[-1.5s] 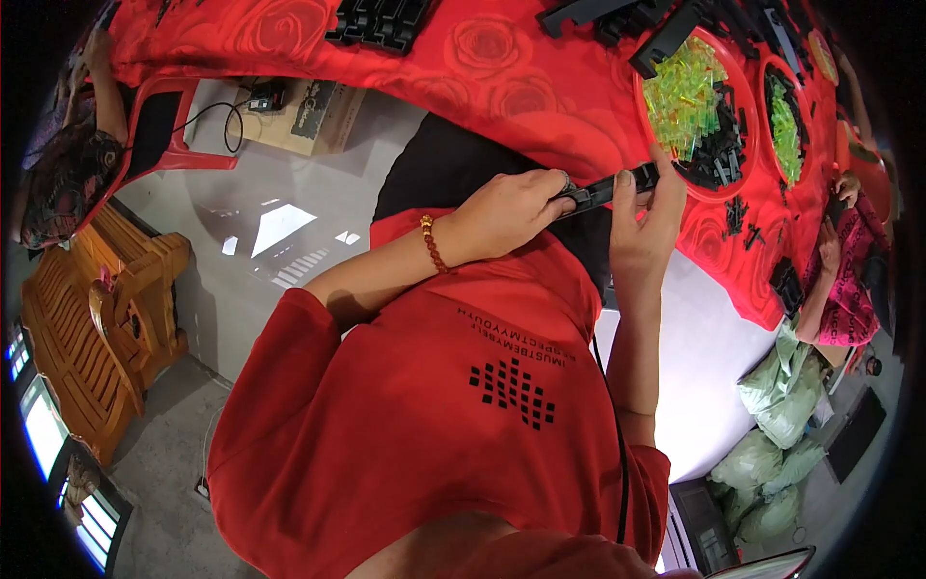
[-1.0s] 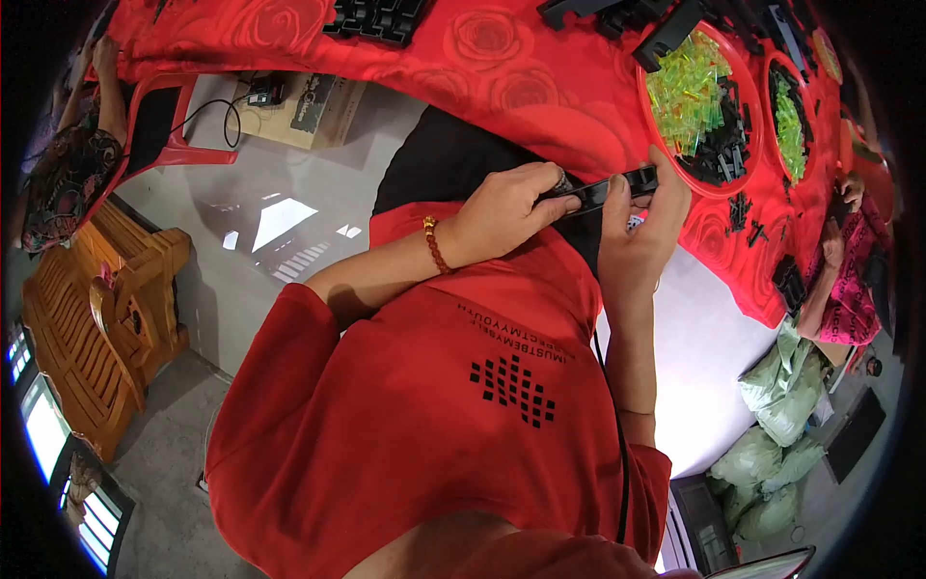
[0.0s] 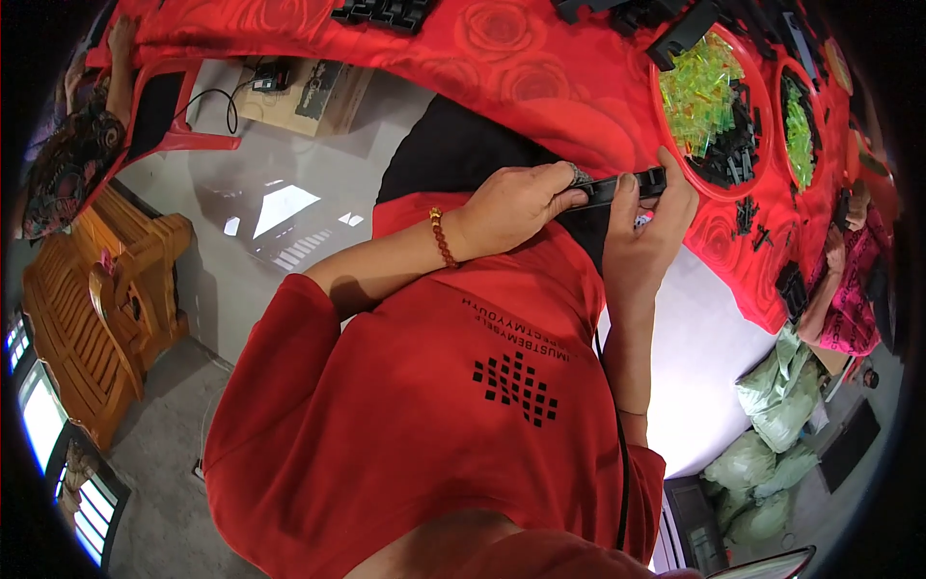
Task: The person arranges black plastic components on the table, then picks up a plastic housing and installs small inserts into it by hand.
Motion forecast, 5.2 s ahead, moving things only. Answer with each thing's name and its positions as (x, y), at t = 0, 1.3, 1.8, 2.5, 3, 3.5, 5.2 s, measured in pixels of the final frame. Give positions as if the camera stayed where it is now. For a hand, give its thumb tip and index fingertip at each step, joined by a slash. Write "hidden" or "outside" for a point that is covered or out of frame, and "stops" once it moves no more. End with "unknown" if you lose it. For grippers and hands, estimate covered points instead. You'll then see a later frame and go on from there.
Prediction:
long black plastic housing: (583, 194) (589, 197) (607, 155) (595, 113) (622, 154) (611, 171) (591, 191)
left hand: (581, 205)/(562, 189) (580, 201)/(576, 199) (576, 96)/(555, 31) (592, 108)/(597, 102) (609, 163)/(603, 147) (603, 176)/(580, 169) (595, 199)/(575, 180)
right hand: (624, 180)/(663, 152) (638, 185)/(672, 167) (699, 195)/(701, 175) (568, 214)/(605, 179) (731, 145)/(728, 98) (705, 164)/(696, 125) (656, 180)/(670, 154)

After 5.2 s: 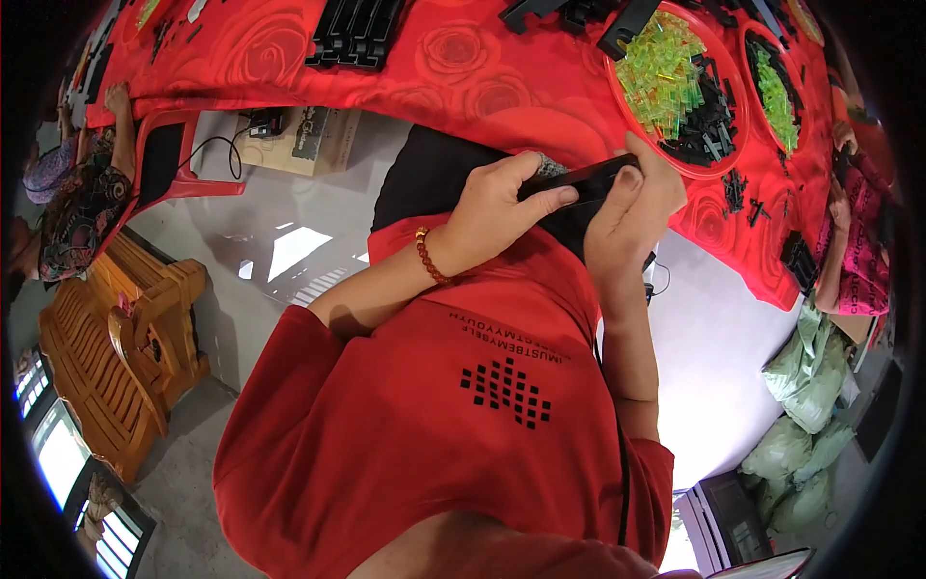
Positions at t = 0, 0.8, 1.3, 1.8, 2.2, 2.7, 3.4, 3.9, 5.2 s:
long black plastic housing: (561, 191) (558, 190) (567, 187) (569, 184) (594, 147) (551, 105) (578, 173) (573, 184) (563, 191)
left hand: (569, 198)/(548, 183) (567, 189)/(568, 171) (532, 116)/(574, 156) (553, 146)/(579, 153) (470, 134)/(450, 105) (543, 121)/(566, 110) (567, 172)/(559, 181) (576, 187)/(573, 186) (559, 199)/(558, 179)
right hand: (622, 167)/(632, 139) (612, 160)/(625, 139) (661, 144)/(646, 128) (664, 151)/(650, 130) (699, 168)/(690, 144) (597, 200)/(600, 179) (645, 136)/(687, 105) (596, 169)/(650, 126) (587, 179)/(635, 139)

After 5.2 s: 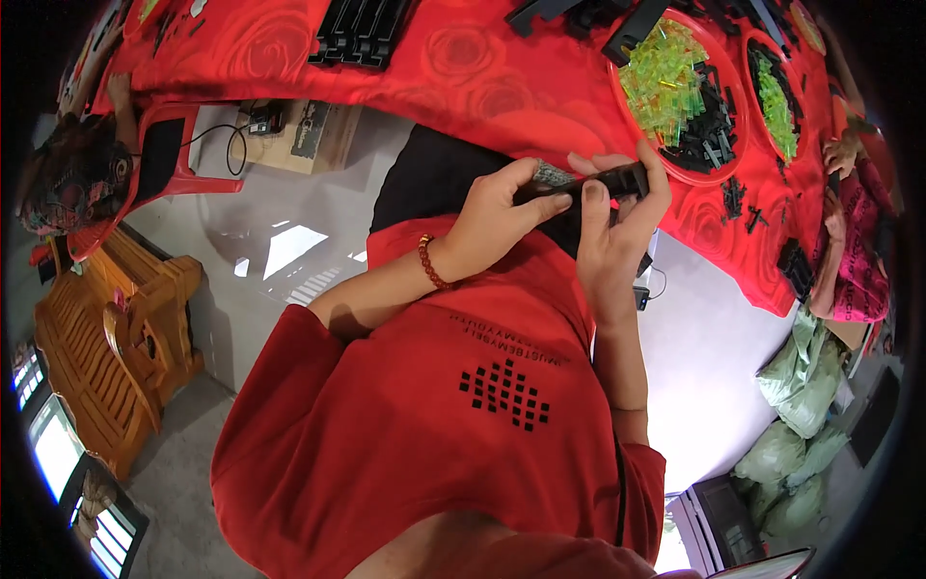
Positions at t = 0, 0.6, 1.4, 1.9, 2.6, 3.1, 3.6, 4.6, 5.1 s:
long black plastic housing: (564, 194) (563, 220) (559, 210) (547, 149) (546, 127) (542, 119) (534, 117) (539, 120) (540, 123)
left hand: (560, 203)/(560, 182) (554, 222)/(544, 205) (557, 212)/(550, 204) (548, 154)/(543, 154) (533, 128)/(527, 119) (539, 114)/(537, 92) (503, 131)/(512, 115) (530, 112)/(527, 91) (528, 118)/(521, 85)
right hand: (590, 184)/(637, 144) (572, 212)/(620, 186) (592, 194)/(626, 171) (610, 137)/(614, 117) (585, 143)/(591, 107) (573, 143)/(570, 110) (580, 149)/(561, 124) (569, 149)/(571, 111) (569, 146)/(563, 111)

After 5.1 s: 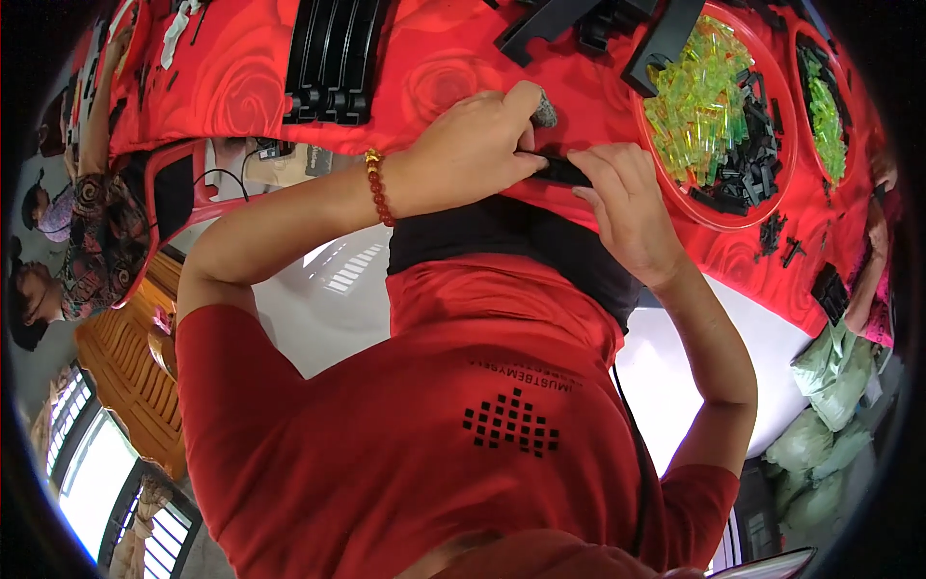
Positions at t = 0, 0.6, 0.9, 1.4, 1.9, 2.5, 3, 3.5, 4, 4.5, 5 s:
long black plastic housing: (550, 168) (548, 169) (553, 165) (537, 232) (527, 283) (573, 284) (564, 270) (563, 269) (561, 258) (573, 252) (576, 253)
left hand: (536, 160)/(525, 122) (537, 164)/(528, 112) (542, 161)/(526, 108) (539, 248)/(528, 228) (530, 291)/(520, 290) (566, 264)/(587, 256) (556, 250)/(585, 247) (558, 252)/(581, 256) (563, 263)/(565, 250) (572, 261)/(571, 244) (570, 262)/(556, 245)
right hand: (584, 192)/(575, 155) (589, 192)/(571, 159) (589, 191)/(570, 157) (574, 287)/(566, 259) (553, 337)/(553, 325) (618, 288)/(621, 268) (577, 268)/(587, 252) (573, 276)/(582, 273) (581, 276)/(584, 272) (588, 266)/(599, 264) (589, 272)/(595, 271)

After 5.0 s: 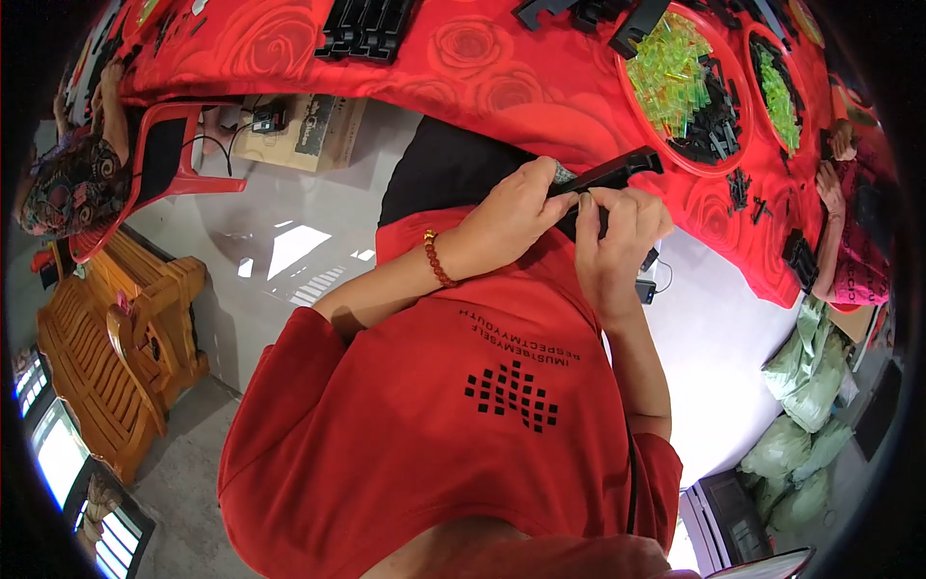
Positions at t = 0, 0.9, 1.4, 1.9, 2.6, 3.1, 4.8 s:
long black plastic housing: (573, 187) (569, 189) (567, 209) (571, 195) (568, 185) (488, 124) (532, 118)
left hand: (567, 199)/(553, 185) (566, 190)/(559, 195) (559, 210)/(552, 214) (570, 201)/(562, 198) (540, 159)/(576, 172) (488, 149)/(485, 108) (533, 139)/(517, 107)
right hand: (586, 202)/(594, 194) (586, 188)/(619, 156) (559, 228)/(609, 191) (577, 203)/(614, 173) (606, 160)/(615, 142) (653, 103)/(661, 84) (568, 106)/(573, 93)

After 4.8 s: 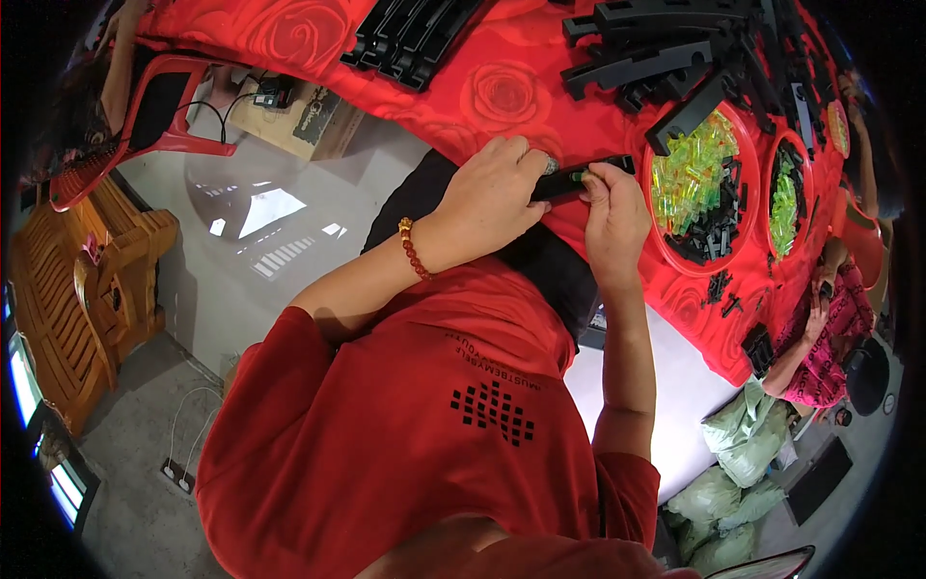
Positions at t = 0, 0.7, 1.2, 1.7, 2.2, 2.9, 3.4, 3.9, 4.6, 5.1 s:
small translucent yellow-green insert: (577, 177) (578, 177) (592, 165) (589, 144) (631, 176) (579, 216) stops
left hand: (541, 206)/(535, 172) (541, 203)/(538, 173) (543, 218)/(541, 176) (545, 202)/(526, 178) (537, 163)/(575, 143) (531, 188)/(538, 161) (531, 192)/(539, 164) (526, 190)/(531, 162) (525, 191)/(534, 163) (529, 188)/(538, 160)
right hand: (585, 180)/(594, 170) (583, 178)/(587, 167) (618, 165)/(608, 159) (612, 143)/(602, 135) (652, 181)/(644, 173) (584, 222)/(592, 214) (579, 227)/(590, 221) (580, 231)/(592, 225) (570, 224)/(582, 219) (577, 224)/(586, 219)

